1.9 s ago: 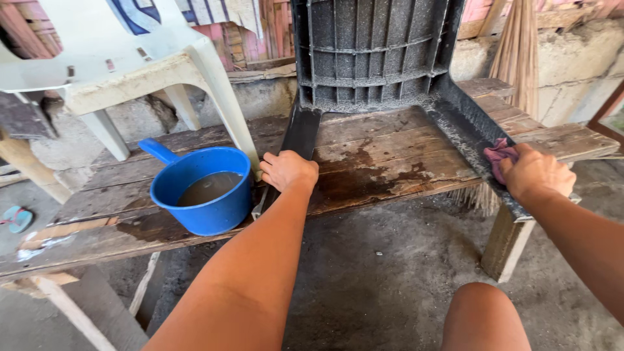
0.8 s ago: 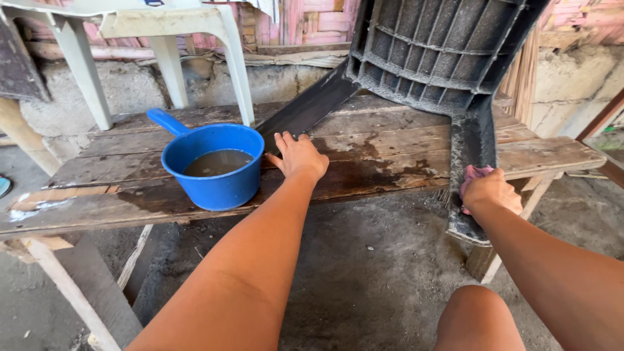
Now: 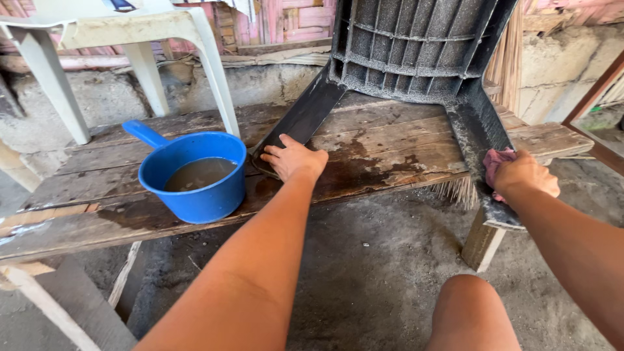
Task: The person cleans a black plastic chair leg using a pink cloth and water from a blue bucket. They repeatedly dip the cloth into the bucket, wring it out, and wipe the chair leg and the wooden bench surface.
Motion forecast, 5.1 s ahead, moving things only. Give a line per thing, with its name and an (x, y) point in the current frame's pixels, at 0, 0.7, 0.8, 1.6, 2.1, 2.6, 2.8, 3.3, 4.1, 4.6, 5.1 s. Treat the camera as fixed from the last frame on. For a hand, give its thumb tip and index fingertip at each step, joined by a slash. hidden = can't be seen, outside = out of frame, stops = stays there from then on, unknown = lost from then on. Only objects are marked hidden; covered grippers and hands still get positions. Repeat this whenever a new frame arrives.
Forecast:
black plastic chair: (408, 63) (421, 64) (423, 65) (421, 71) (409, 75) stops
pink cloth: (497, 167) (438, 180) (431, 181) (391, 179) (363, 175) (347, 137) (294, 125) (221, 160) (220, 150) (220, 143) (278, 112)
left hand: (322, 153)/(278, 136) (351, 159)/(329, 128) (361, 167)/(345, 136) (395, 225)/(380, 201) (357, 203)/(354, 186) (334, 154)/(321, 133) (293, 127)/(277, 120) (204, 135)/(190, 148) (198, 109)/(217, 122) (203, 139)/(212, 152) (249, 83)/(269, 92)
right hand: (497, 159)/(510, 161) (436, 164)/(448, 178) (430, 162)/(447, 171) (397, 172)/(397, 173) (364, 164)/(362, 163) (353, 129)/(344, 135) (299, 120)/(297, 120) (234, 155)/(221, 135) (202, 125)/(215, 127) (207, 142)/(198, 137) (266, 97)/(263, 90)

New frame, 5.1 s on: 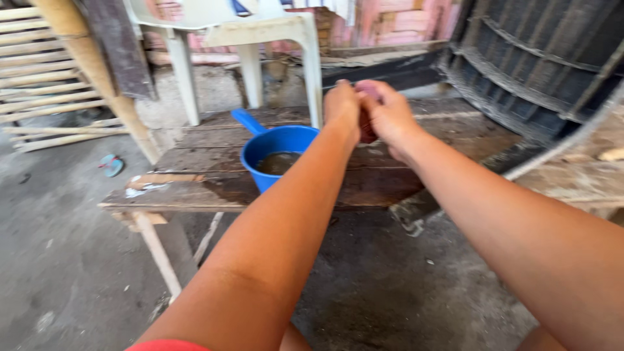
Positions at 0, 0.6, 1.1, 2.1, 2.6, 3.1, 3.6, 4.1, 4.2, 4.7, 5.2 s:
pink cloth: (367, 109) (485, 160) (457, 165) (449, 170) (395, 195) (420, 183) (461, 161) (478, 164) (497, 159) (480, 164) (518, 143)
left hand: (343, 81)/(359, 90) (446, 165)/(419, 154) (419, 162)/(401, 157) (379, 158)/(372, 155) (365, 153)/(362, 157) (362, 158)/(360, 164) (411, 151)/(403, 158) (472, 157)/(446, 146) (473, 159)/(446, 148) (478, 166)/(452, 144) (479, 165)/(456, 143)
right hand: (360, 94)/(357, 88) (471, 163)/(498, 141) (449, 166)/(463, 158) (438, 171)/(458, 158) (387, 205)/(393, 200) (411, 190)/(425, 187) (446, 163)/(464, 155) (482, 163)/(477, 155) (506, 164)/(494, 147) (478, 168)/(479, 156) (512, 137)/(525, 131)

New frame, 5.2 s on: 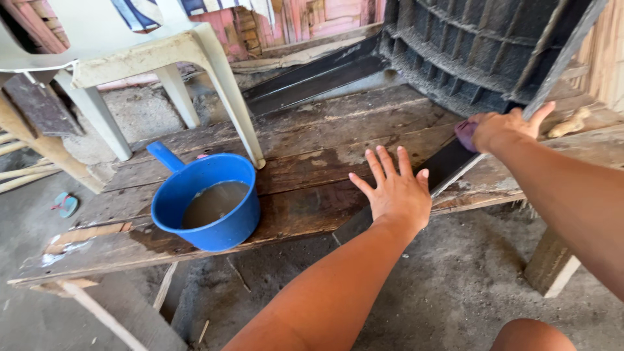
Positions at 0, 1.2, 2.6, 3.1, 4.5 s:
pink cloth: (468, 134) (440, 160) (244, 187) hidden (227, 157)
left hand: (423, 171)/(399, 148) (396, 175)/(386, 165) (218, 156)/(206, 169) (258, 193)/(253, 188) (199, 132)/(225, 138)
right hand: (461, 129)/(475, 119) (435, 171)/(443, 145) (253, 178)/(246, 163) (262, 185)/(257, 169) (211, 153)/(214, 132)

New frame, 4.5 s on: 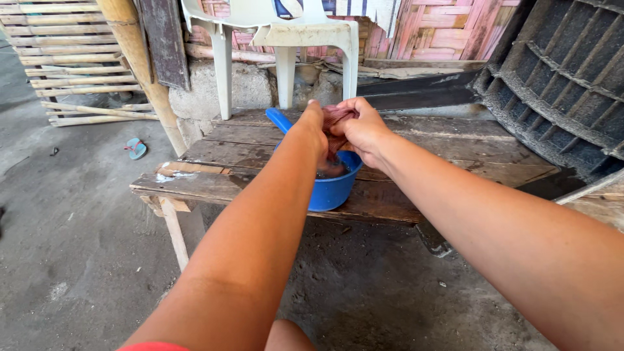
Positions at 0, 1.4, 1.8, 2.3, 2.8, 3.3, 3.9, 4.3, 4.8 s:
pink cloth: (334, 131) (505, 164) (511, 184) (454, 193) (467, 199) (417, 205) (441, 209) (505, 186) (493, 194)
left hand: (314, 104)/(335, 115) (447, 190)/(433, 159) (438, 217)/(417, 175) (425, 200)/(413, 164) (414, 192)/(404, 164) (404, 170)/(392, 152) (421, 178)/(411, 168) (500, 218)/(482, 211) (464, 234)/(475, 222)
right hand: (329, 123)/(333, 106) (505, 163)/(510, 151) (507, 178)/(511, 166) (449, 188)/(440, 176) (465, 206)/(462, 198) (414, 196)/(414, 182) (439, 219)/(436, 211) (500, 195)/(505, 172) (486, 204)/(498, 186)

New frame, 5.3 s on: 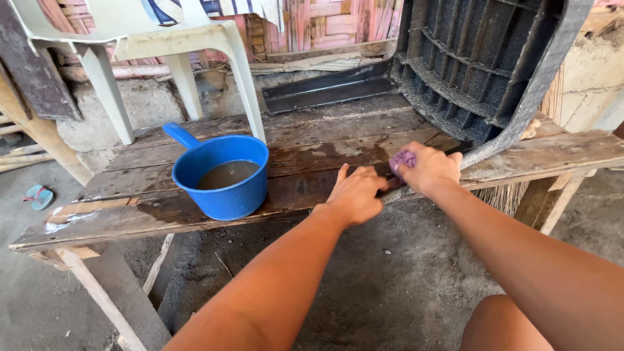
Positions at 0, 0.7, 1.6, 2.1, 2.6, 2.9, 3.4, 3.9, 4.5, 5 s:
pink cloth: (403, 162) (440, 148) (437, 150) (379, 164) (366, 180) (324, 178) (278, 112) (246, 169) (256, 157) (233, 136)
left hand: (377, 203)/(384, 187) (403, 174)/(373, 143) (378, 161)/(360, 136) (344, 154)/(333, 141) (315, 167)/(308, 161) (305, 159)/(306, 160) (268, 121)/(263, 117) (220, 141)/(221, 144) (258, 150)/(264, 160) (212, 113)/(235, 128)
right hand: (390, 165)/(403, 155) (430, 148)/(436, 139) (425, 150)/(435, 141) (377, 174)/(376, 151) (367, 190)/(360, 175) (321, 184)/(319, 171) (282, 108)/(282, 102) (254, 150)/(249, 137) (252, 127)/(250, 120) (230, 129)/(230, 117)

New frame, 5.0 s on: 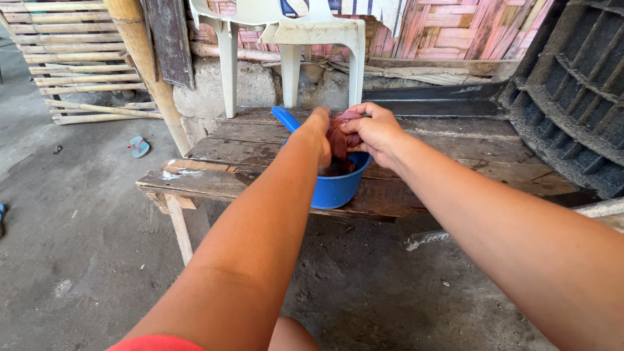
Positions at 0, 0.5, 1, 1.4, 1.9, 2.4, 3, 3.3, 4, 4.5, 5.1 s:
black plastic chair: (573, 119) (573, 119) (573, 119) (573, 119) (573, 119) (573, 119) (573, 119) (573, 119) (573, 119) (559, 123) (586, 138)
pink cloth: (342, 133) (342, 142) (389, 140) (491, 176) (499, 205) (470, 200) (427, 211) (398, 217) (403, 219) (483, 191) (500, 191)
left hand: (330, 107)/(346, 125) (326, 119)/(322, 129) (368, 112)/(364, 112) (452, 160)/(444, 156) (426, 177)/(417, 169) (408, 177)/(400, 166) (395, 174)/(389, 164) (392, 165)/(390, 157) (399, 167)/(396, 163) (465, 230)/(450, 220) (475, 232)/(464, 226)
right hand: (343, 125)/(344, 113) (345, 127)/(336, 128) (390, 127)/(389, 110) (489, 172)/(495, 159) (491, 210)/(496, 203) (462, 188)/(467, 180) (417, 227)/(425, 213) (387, 222)/(395, 202) (394, 224)/(393, 208) (476, 190)/(495, 182) (499, 181)/(514, 178)

